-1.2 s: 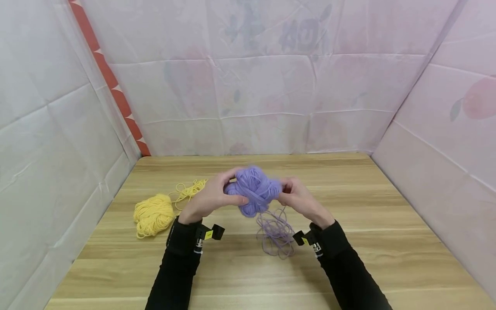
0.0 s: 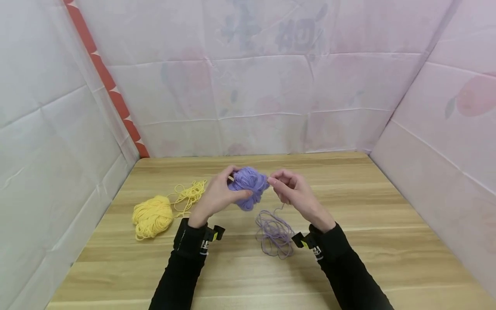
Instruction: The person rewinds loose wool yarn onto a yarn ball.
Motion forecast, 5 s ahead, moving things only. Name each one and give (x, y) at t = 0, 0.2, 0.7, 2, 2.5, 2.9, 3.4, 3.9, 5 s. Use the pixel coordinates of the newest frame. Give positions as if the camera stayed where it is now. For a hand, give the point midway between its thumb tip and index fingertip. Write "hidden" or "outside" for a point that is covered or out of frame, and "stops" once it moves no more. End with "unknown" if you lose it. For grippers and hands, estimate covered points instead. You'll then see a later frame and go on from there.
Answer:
purple yarn ball: (248, 188) (246, 180) (244, 169) (262, 201) (254, 190) (248, 177) (246, 173) (254, 179) (257, 197)
left hand: (256, 184) (252, 175) (247, 167) (269, 195) (262, 185) (252, 172) (248, 167) (254, 173) (266, 191)
right hand: (278, 185) (272, 189) (259, 201) (286, 184) (282, 185) (271, 197) (264, 203) (274, 202) (284, 186)

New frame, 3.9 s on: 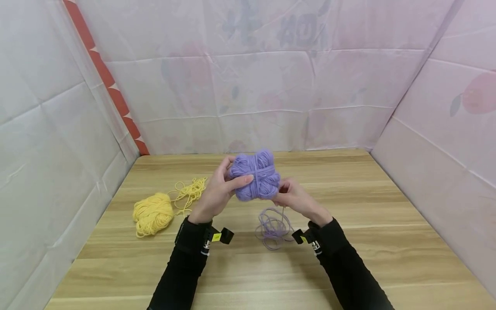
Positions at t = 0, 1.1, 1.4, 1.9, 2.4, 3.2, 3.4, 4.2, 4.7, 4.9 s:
purple yarn ball: (255, 177) (257, 195) (254, 185) (249, 174) (247, 170) (258, 184) (260, 191) (257, 192) (253, 182) (250, 179)
left hand: (255, 171) (266, 189) (261, 179) (252, 169) (248, 164) (261, 174) (265, 182) (265, 187) (259, 177) (256, 174)
right hand: (275, 200) (285, 184) (280, 187) (269, 200) (268, 201) (285, 194) (288, 191) (285, 182) (278, 191) (273, 196)

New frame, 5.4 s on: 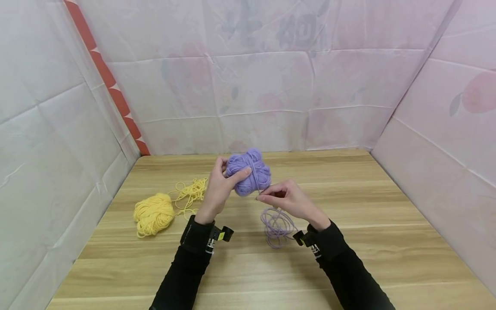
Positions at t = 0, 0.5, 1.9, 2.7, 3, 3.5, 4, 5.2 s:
purple yarn ball: (248, 172) (253, 179) (253, 185) (251, 172) (252, 175) (261, 202) (258, 204) (250, 176)
left hand: (250, 167) (255, 168) (260, 177) (249, 165) (251, 168) (269, 192) (271, 198) (251, 167)
right hand: (267, 202) (277, 199) (276, 193) (268, 202) (272, 200) (285, 195) (283, 190) (268, 206)

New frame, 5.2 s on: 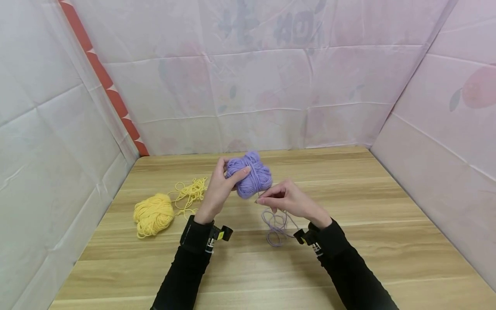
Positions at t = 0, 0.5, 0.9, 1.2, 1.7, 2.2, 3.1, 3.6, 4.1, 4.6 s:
purple yarn ball: (249, 175) (254, 179) (258, 195) (258, 201) (256, 195) (252, 179) (251, 174) (253, 199) (255, 195) (249, 178)
left hand: (250, 166) (255, 168) (266, 181) (269, 192) (267, 187) (256, 171) (250, 165) (262, 182) (267, 186) (251, 168)
right hand: (268, 205) (276, 203) (282, 197) (283, 192) (282, 183) (273, 192) (272, 199) (284, 195) (286, 184) (272, 196)

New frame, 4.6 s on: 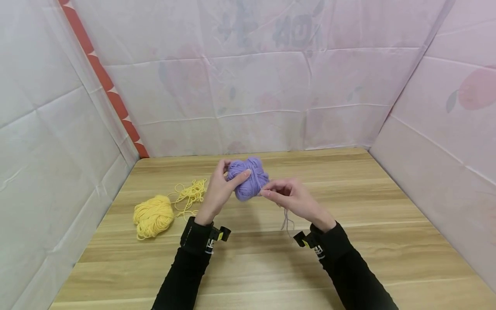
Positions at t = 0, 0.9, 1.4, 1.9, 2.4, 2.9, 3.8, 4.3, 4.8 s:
purple yarn ball: (248, 179) (251, 177) (262, 199) (258, 196) (250, 179) (244, 167) (258, 200) (254, 196) (229, 164)
left hand: (251, 169) (250, 166) (268, 191) (268, 191) (253, 171) (240, 162) (265, 186) (264, 186) (226, 158)
right hand: (271, 197) (276, 200) (286, 191) (290, 183) (279, 194) (271, 203) (284, 190) (288, 183) (280, 191)

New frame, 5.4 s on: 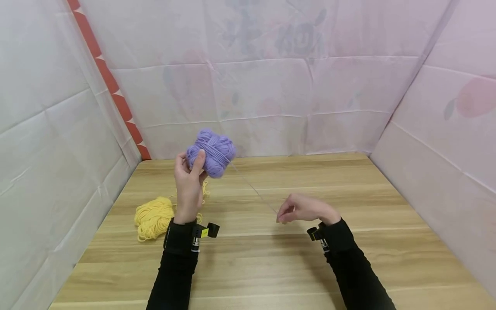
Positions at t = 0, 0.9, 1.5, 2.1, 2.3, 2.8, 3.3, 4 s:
purple yarn ball: (211, 153) (252, 172) (256, 205) (246, 174) (248, 173) (258, 196) (260, 204) (302, 177)
left hand: (204, 152) (247, 165) (269, 194) (243, 165) (244, 164) (262, 182) (267, 189) (252, 175)
right hand: (287, 223) (273, 204) (288, 185) (270, 204) (269, 208) (285, 199) (285, 188) (312, 170)

